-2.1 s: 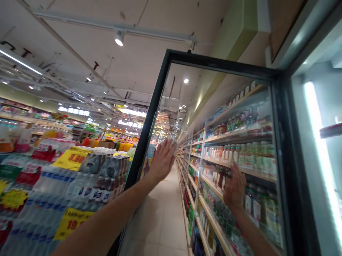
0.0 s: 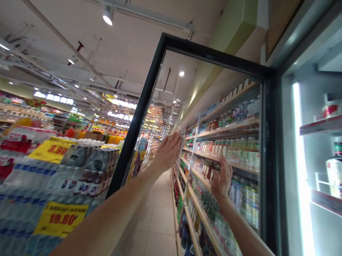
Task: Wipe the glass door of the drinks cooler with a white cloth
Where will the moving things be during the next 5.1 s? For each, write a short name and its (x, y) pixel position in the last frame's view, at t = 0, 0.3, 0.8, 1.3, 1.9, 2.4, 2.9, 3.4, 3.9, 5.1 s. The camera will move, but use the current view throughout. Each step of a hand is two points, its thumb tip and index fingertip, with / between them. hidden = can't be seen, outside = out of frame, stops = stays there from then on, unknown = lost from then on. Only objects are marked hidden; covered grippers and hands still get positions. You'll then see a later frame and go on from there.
white cloth: (181, 140) (193, 172) (173, 145) (168, 146) (181, 181) (191, 147) (169, 132) (163, 177) (178, 189) (187, 133)
left hand: (181, 152)/(186, 142) (185, 170)/(193, 163) (172, 162)/(178, 151) (165, 160)/(171, 149) (174, 180)/(182, 171) (192, 164)/(196, 153) (171, 143)/(174, 133) (153, 180)/(164, 172) (168, 186)/(178, 181) (182, 142)/(189, 136)

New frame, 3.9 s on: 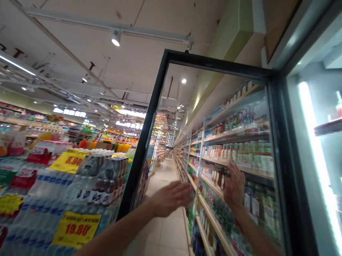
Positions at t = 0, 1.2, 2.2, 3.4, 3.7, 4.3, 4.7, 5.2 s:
white cloth: (190, 198) (195, 140) (186, 140) (191, 149) (267, 153) (208, 170) (224, 182) (200, 189)
left hand: (179, 194)/(190, 189) (191, 150)/(197, 143) (183, 147)/(185, 136) (182, 168)/(178, 152) (182, 167)/(178, 152) (189, 187)/(188, 169) stops
right hand: (228, 179)/(227, 166) (229, 179)/(227, 166) (229, 179)/(226, 167) (201, 149)/(198, 140) (255, 146)/(253, 138) (216, 173)/(214, 162) (229, 188)/(230, 175) (213, 194)/(209, 180)

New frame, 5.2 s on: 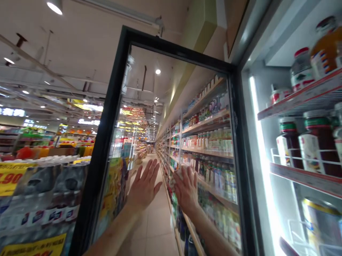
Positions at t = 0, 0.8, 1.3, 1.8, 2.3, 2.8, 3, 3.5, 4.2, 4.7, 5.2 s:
white cloth: (174, 181) (176, 189) (212, 183) (207, 179) (203, 181) (228, 161) (192, 167) (197, 152) (177, 138) (171, 138) (171, 121)
left hand: (163, 180)/(161, 164) (163, 181)/(161, 164) (163, 181)/(162, 164) (163, 181)/(162, 164) (162, 181)/(161, 164) (162, 180)/(161, 164) (162, 180)/(161, 163) (162, 180)/(161, 164) (160, 180)/(161, 164) (161, 181)/(161, 165) (142, 173)/(139, 157)
right hand: (187, 182)/(183, 170) (189, 190)/(184, 179) (205, 188)/(203, 177) (209, 184)/(208, 173) (203, 184)/(199, 174) (221, 165)/(224, 154) (202, 167)/(198, 157) (199, 150)/(196, 142) (185, 141)/(181, 133) (175, 139)/(170, 131) (164, 126)/(163, 117)

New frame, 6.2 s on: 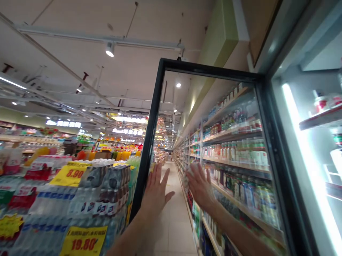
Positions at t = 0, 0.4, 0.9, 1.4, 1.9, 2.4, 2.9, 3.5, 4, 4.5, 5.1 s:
white cloth: (190, 174) (196, 187) (228, 184) (201, 198) (229, 204) (257, 220) (222, 205) (248, 199) (225, 189) (222, 184) (251, 183)
left hand: (171, 189)/(169, 170) (172, 195)/(173, 179) (177, 204)/(174, 183) unknown
right hand: (197, 174)/(192, 165) (205, 185)/(200, 174) (220, 191)/(218, 178) (214, 202)/(209, 189) (226, 212)/(221, 197) (247, 219)/(250, 204) (231, 211)/(226, 197) (240, 204)/(236, 189) (227, 195)/(226, 181) (231, 192)/(226, 180) (246, 187)/(244, 174)

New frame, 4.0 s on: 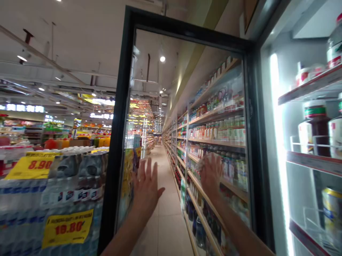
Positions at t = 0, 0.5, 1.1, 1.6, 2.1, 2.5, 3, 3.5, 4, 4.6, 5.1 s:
white cloth: (203, 165) (201, 161) (227, 158) (223, 140) (202, 146) (186, 139) (185, 139) (195, 129) (184, 135) (175, 161) (162, 131)
left hand: (163, 182)/(159, 162) (175, 187)/(171, 162) (175, 186)/(171, 162) (167, 179)/(171, 157) (166, 176)/(169, 149) (166, 158)/(162, 134) (166, 159)/(162, 136) (166, 158)/(162, 137) (165, 163)/(161, 140) (172, 172)/(176, 154) (167, 133)/(166, 120)
right hand: (205, 170)/(205, 158) (208, 168)/(205, 157) (222, 161)/(221, 151) (220, 147)/(220, 136) (209, 148)/(205, 138) (194, 141)/(189, 132) (187, 143)/(181, 135) (191, 136)/(188, 127) (187, 145)/(182, 137) (178, 170)/(174, 156) (202, 159)/(202, 145)

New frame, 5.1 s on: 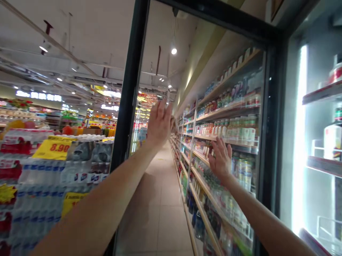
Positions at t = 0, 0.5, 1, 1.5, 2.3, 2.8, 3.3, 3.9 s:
white cloth: (173, 124) (171, 122) (172, 163) (205, 191) (204, 156) (172, 124) (181, 123) (184, 125)
left hand: (177, 126)/(176, 113) (176, 146)/(180, 132) (164, 175)/(173, 165) (196, 189)/(205, 182) (195, 161)/(204, 154) (174, 143)/(181, 133) (179, 141)/(185, 129) (181, 140)/(188, 129)

